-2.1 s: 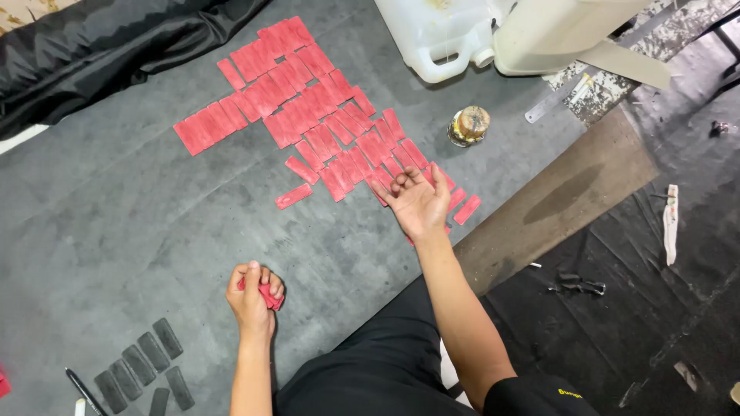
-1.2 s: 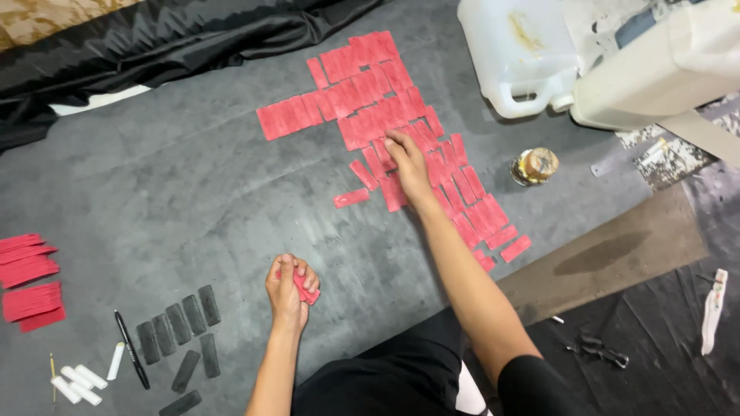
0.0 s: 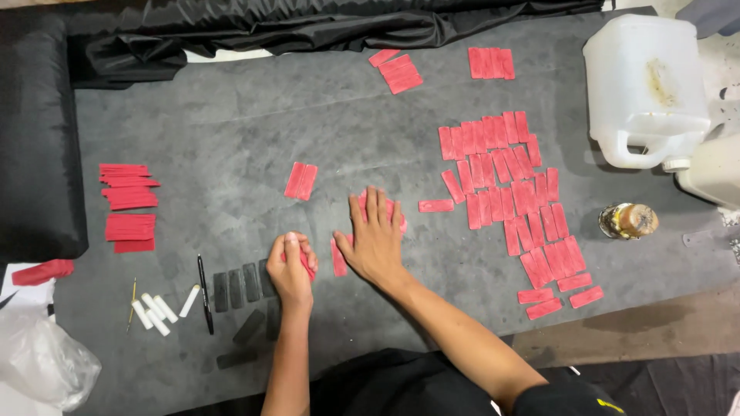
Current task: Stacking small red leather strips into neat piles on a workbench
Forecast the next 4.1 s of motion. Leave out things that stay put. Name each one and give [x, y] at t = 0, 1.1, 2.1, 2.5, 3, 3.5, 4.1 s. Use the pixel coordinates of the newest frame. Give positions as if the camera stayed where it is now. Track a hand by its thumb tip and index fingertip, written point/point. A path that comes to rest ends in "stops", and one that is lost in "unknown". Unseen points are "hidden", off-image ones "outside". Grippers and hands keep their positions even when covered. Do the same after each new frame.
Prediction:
stack of red leather strips: [305, 263] [350, 268] [398, 316] [391, 306] [391, 315] [390, 307] [392, 303]
bunch of red leather strips: [372, 217] [389, 283] [398, 266] stops
left hand: [291, 235]/[306, 240] [370, 261]/[349, 248] [403, 282]/[421, 277] [418, 298]/[414, 290] [387, 279]/[402, 283] [394, 287]/[393, 269] [396, 282]/[399, 271]
right hand: [336, 235]/[353, 198] [419, 287]/[420, 274] [444, 310]/[440, 301] [431, 313]/[422, 302] [421, 307]/[419, 306] [423, 293]/[417, 297] [404, 303]/[408, 307]

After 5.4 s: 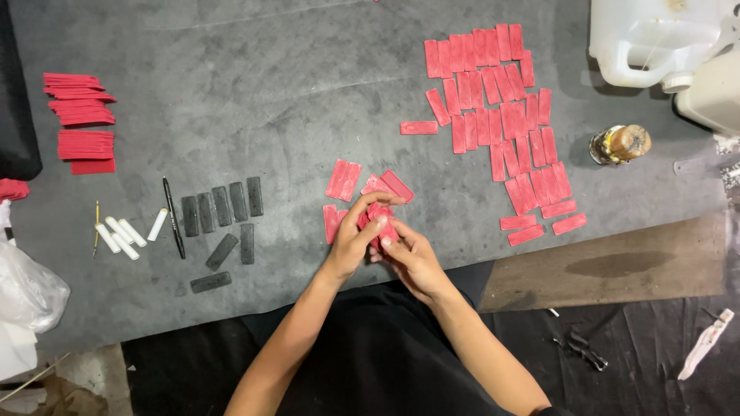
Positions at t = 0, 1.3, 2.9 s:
stack of red leather strips: [379, 225] [451, 190] [437, 185]
left hand: [387, 217]/[392, 193] [433, 195]/[455, 171] [447, 202]/[442, 170]
right hand: [381, 239]/[373, 223] [452, 203]/[454, 180] [441, 205]/[454, 177]

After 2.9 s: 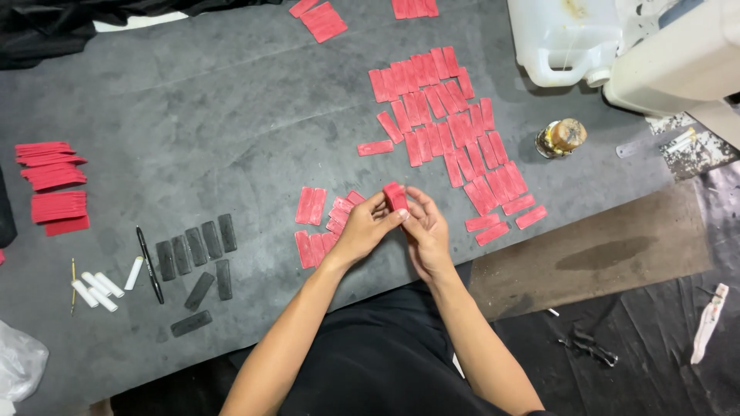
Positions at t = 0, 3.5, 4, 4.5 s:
stack of red leather strips: [395, 198] [28, 123] [21, 132] [31, 139]
right hand: [402, 216]/[411, 188] [46, 135]/[43, 126] [34, 132]/[15, 127] [79, 131]/[61, 119]

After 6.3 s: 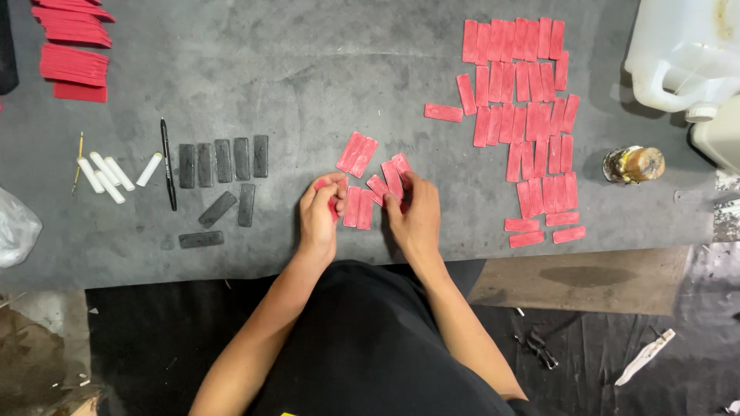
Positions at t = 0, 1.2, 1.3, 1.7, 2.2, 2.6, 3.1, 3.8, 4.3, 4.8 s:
bunch of red leather strips: [332, 200] [338, 200] [354, 201] [362, 202] [356, 198] [336, 196] [336, 202] [294, 209] [295, 207] [304, 194]
left hand: [334, 186]/[343, 178] [330, 173]/[348, 172] [343, 174]/[365, 173] [354, 182]/[368, 176] [349, 177]/[362, 174] [307, 172]/[336, 163] [307, 176]/[329, 172] [274, 176]/[299, 181] [287, 179]/[296, 178] [306, 168]/[314, 165]
right hand: [388, 198]/[404, 176] [384, 198]/[388, 181] [371, 202]/[376, 180] [375, 196]/[365, 194] [361, 199]/[361, 202] [347, 203]/[350, 208] [347, 203]/[348, 196] [335, 169]/[370, 140] [339, 160]/[343, 156] [310, 210]/[318, 239]

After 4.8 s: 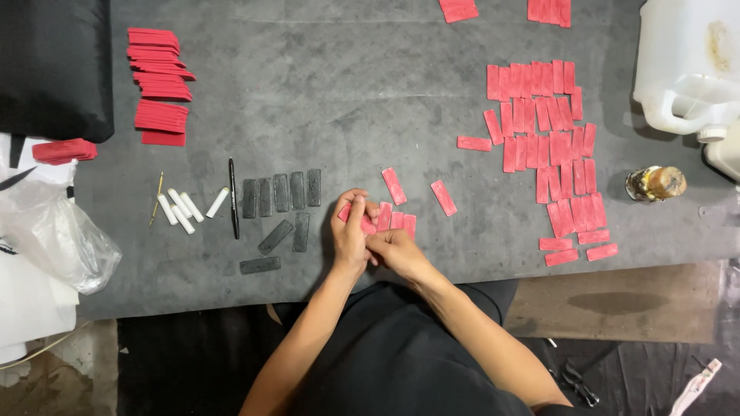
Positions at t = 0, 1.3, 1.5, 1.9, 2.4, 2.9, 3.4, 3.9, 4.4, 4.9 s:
bunch of red leather strips: [357, 220] [353, 243] [352, 243] [371, 240] [362, 237] [362, 241] [364, 242] [358, 244] [387, 244] [379, 249]
left hand: [360, 197]/[365, 194] [349, 201]/[350, 200] [349, 207]/[350, 203] [358, 202]/[385, 205] [353, 200]/[367, 205] [355, 206]/[369, 208] [360, 209]/[371, 209] [353, 210]/[364, 209] [381, 205]/[399, 210] [375, 201]/[384, 213]
right hand: [363, 234]/[371, 261] [383, 238]/[396, 202] [384, 235]/[391, 208] [376, 228]/[378, 214] [398, 246]/[403, 225] [399, 241]/[406, 220] [405, 260]/[414, 244] [391, 233]/[396, 205] [375, 236]/[383, 214] [433, 207]/[444, 195]

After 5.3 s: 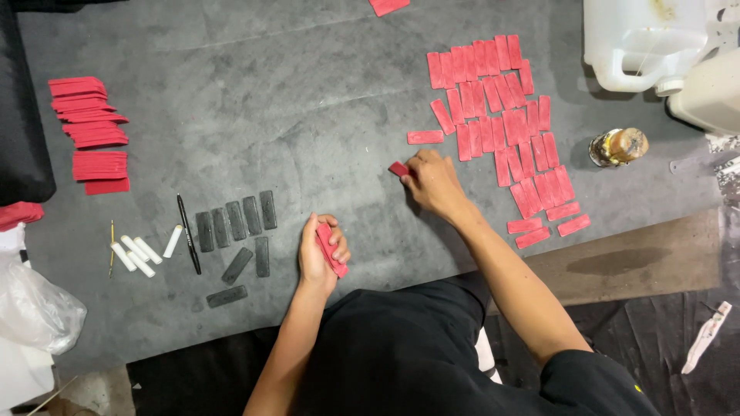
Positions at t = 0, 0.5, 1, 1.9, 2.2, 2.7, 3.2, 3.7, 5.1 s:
bunch of red leather strips: [331, 250] [343, 226] [339, 194] [323, 202] [318, 210] [317, 215] [323, 221] [323, 225] [323, 232]
red leather strip: [399, 170] [396, 154] hidden hidden hidden hidden hidden hidden hidden
red leather strip: [425, 136] [398, 150] hidden hidden hidden hidden hidden hidden hidden
small group of red leather strips: [390, 6] [390, 6] [390, 6] [380, 78] [367, 122] [367, 122] [367, 122] [372, 131] [371, 176]
red leather strip: hidden outside outside outside outside outside [355, 52] hidden hidden
short row of red leather strips: hidden outside outside outside outside outside outside outside [376, 148]
left hand: [312, 213]/[332, 222] [328, 191]/[343, 196] [311, 158]/[325, 165] [308, 161]/[312, 175] [305, 170]/[308, 181] [310, 179]/[313, 190] [320, 187]/[322, 196] [319, 188]/[322, 189] [315, 198]/[317, 198]
right hand: [404, 181]/[408, 172] [395, 162]/[400, 165] [363, 174]/[364, 144] [337, 101]/[349, 64] [348, 75]/[354, 60] [364, 20]/[365, 9] [342, 66]/[339, 49] [352, 150]/[349, 117] [360, 183]/[344, 153]

